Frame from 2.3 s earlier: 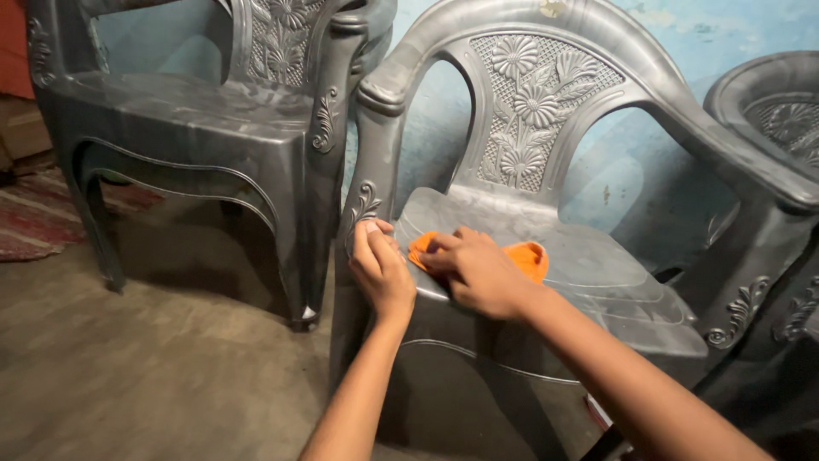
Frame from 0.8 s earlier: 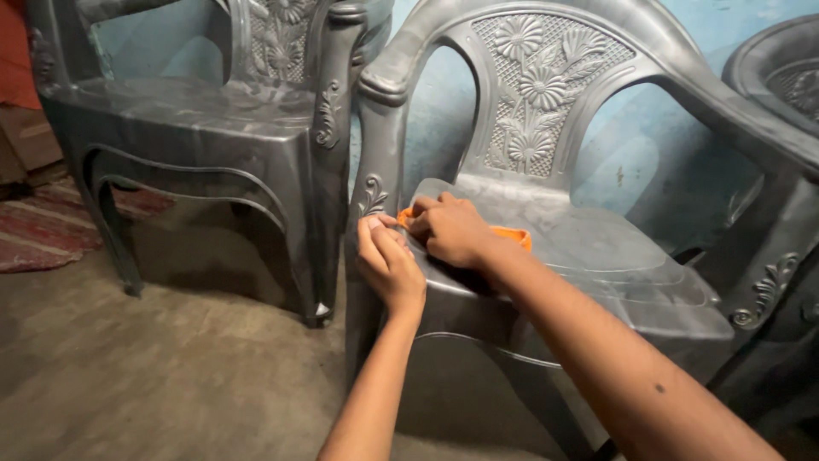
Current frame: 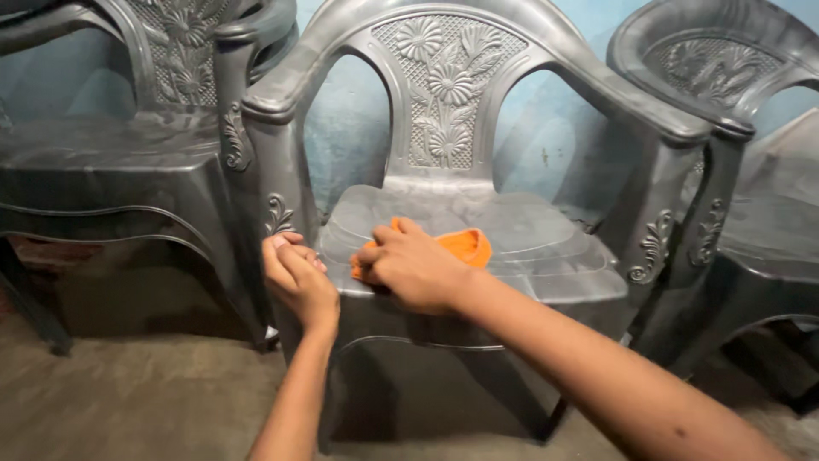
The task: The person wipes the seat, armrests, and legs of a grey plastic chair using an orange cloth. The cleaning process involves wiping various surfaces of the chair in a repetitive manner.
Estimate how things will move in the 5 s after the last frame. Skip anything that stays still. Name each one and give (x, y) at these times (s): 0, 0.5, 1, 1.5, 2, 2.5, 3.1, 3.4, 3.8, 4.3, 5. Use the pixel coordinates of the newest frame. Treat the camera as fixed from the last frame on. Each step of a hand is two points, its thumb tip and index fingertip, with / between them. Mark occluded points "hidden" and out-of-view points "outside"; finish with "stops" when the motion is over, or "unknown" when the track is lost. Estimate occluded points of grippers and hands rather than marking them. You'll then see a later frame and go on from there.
orange cloth: (425, 252) (581, 278) (557, 276) (517, 281) (389, 235) (370, 267) (409, 276) (444, 276) (504, 272) (548, 265) (466, 276)
left hand: (281, 238)/(303, 242) (295, 236)/(313, 240) (497, 249)/(474, 208) (530, 271)/(500, 192) (395, 207)/(370, 158) (404, 250)/(389, 245) (447, 256)/(430, 257) (483, 257)/(465, 259) (543, 254)/(526, 256) (576, 260)/(567, 249) (489, 269)/(474, 264)
right hand: (390, 292)/(374, 283) (547, 308)/(514, 285) (603, 255)/(583, 217) (604, 236)/(574, 218) (620, 233)/(603, 240) (600, 240)/(584, 236) (630, 239)/(594, 263) (644, 244)/(598, 264) (648, 253)/(614, 268) (625, 253)/(620, 255) (623, 254)/(614, 259)

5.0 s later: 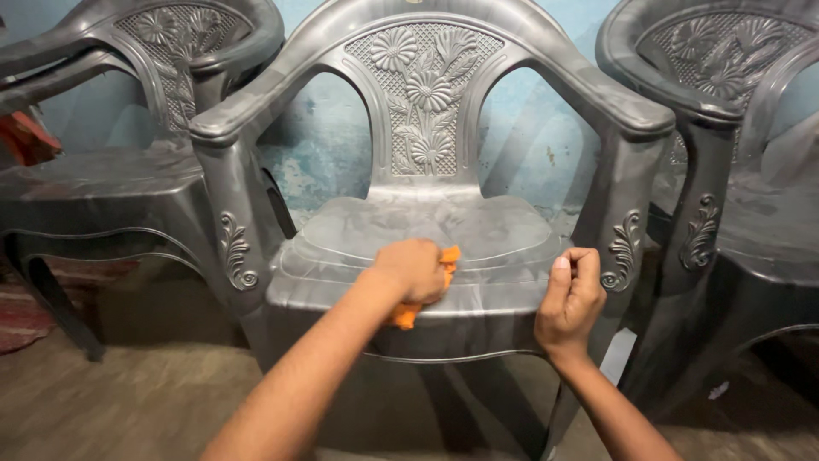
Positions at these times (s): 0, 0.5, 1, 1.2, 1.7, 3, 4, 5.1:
orange cloth: (420, 284) (340, 281) (307, 270) (288, 264) (294, 264) (311, 296) (441, 298) (446, 340)
left hand: (441, 277)/(431, 271) (370, 271)/(361, 264) (344, 261)/(338, 257) (330, 254)/(327, 251) (319, 248)/(312, 241) (353, 276)/(339, 274) (483, 283)/(473, 281) (435, 274)/(461, 250)
right hand: (565, 258)/(559, 264) (566, 260)/(560, 265) (564, 258)/(557, 263) (564, 257)/(557, 264) (559, 262)/(554, 265) (551, 263)/(548, 268) (566, 271)/(554, 275) (431, 377)/(455, 262)

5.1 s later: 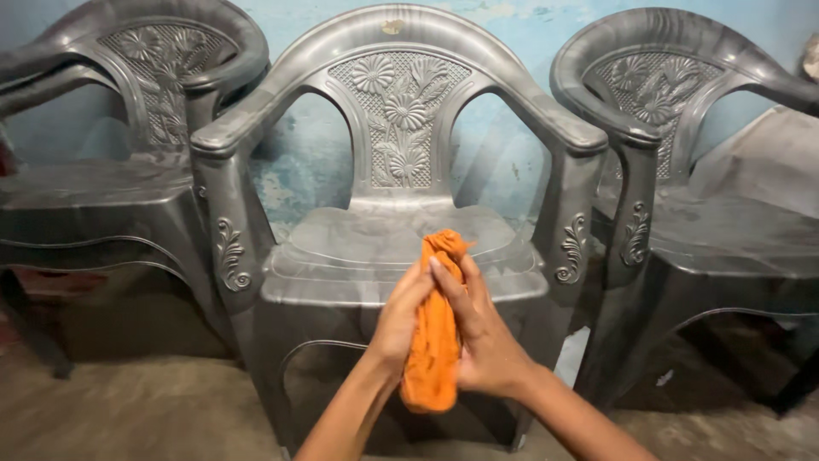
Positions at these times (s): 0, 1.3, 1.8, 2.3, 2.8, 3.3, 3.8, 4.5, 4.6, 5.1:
orange cloth: (435, 323) (584, 153) (576, 211) (589, 221) (528, 220) (506, 261) (525, 260) (417, 276) (395, 278) (357, 281)
left hand: (424, 268)/(446, 248) (364, 273)/(357, 257) (362, 267)/(357, 256) (359, 271)/(353, 262) (358, 268)/(352, 261) (360, 264)/(353, 259) (360, 265)/(353, 257) (353, 260)/(346, 248) (347, 259)/(343, 248) (378, 295)/(358, 248)
right hand: (423, 353)/(442, 254) (585, 161)/(631, 135) (567, 214)/(598, 191) (580, 235)/(622, 199) (515, 244)/(514, 208) (502, 281)/(498, 251) (524, 279)/(524, 248) (400, 298)/(404, 264) (380, 305)/(383, 269) (378, 265)/(365, 246)

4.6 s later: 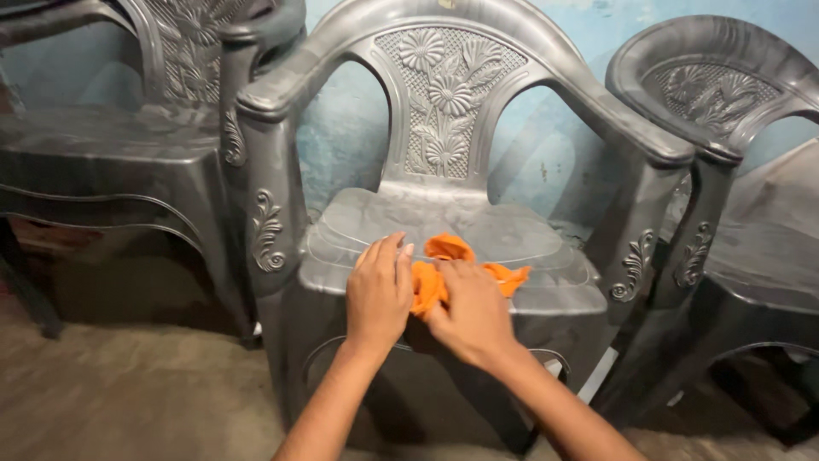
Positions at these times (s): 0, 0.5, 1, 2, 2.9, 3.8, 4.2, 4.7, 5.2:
orange cloth: (453, 274) (416, 274) (399, 250) (471, 265) (445, 252) (411, 244) (485, 262) (391, 239) (482, 261)
left hand: (407, 248)/(401, 234) (448, 293)/(429, 238) (418, 266)/(407, 247) (498, 270)/(494, 254) (472, 261)/(465, 245) (435, 267)/(419, 235) (493, 267)/(493, 250) (410, 263)/(402, 238) (484, 282)/(488, 263)
right hand: (435, 302)/(438, 262) (437, 258)/(419, 235) (552, 259)/(557, 259) (550, 256)/(554, 269) (529, 264)/(537, 271) (516, 259)/(530, 273) (519, 252)/(527, 265) stops

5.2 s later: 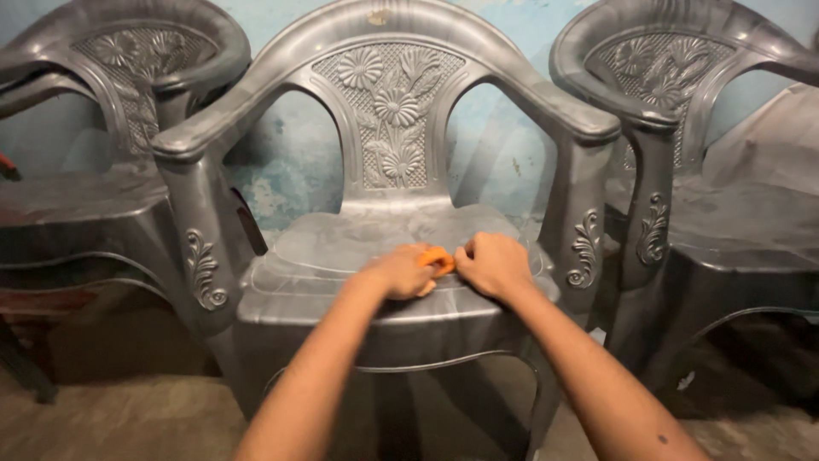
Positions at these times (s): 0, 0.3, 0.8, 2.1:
orange cloth: (429, 262) (317, 255) (333, 268) (593, 164)
left hand: (431, 283)/(436, 263) (327, 278)/(332, 253) (346, 283)/(343, 259) (389, 289)/(366, 258)
right hand: (458, 252)/(472, 261) (457, 252)/(472, 262) (448, 241)/(466, 253) (575, 169)/(589, 149)

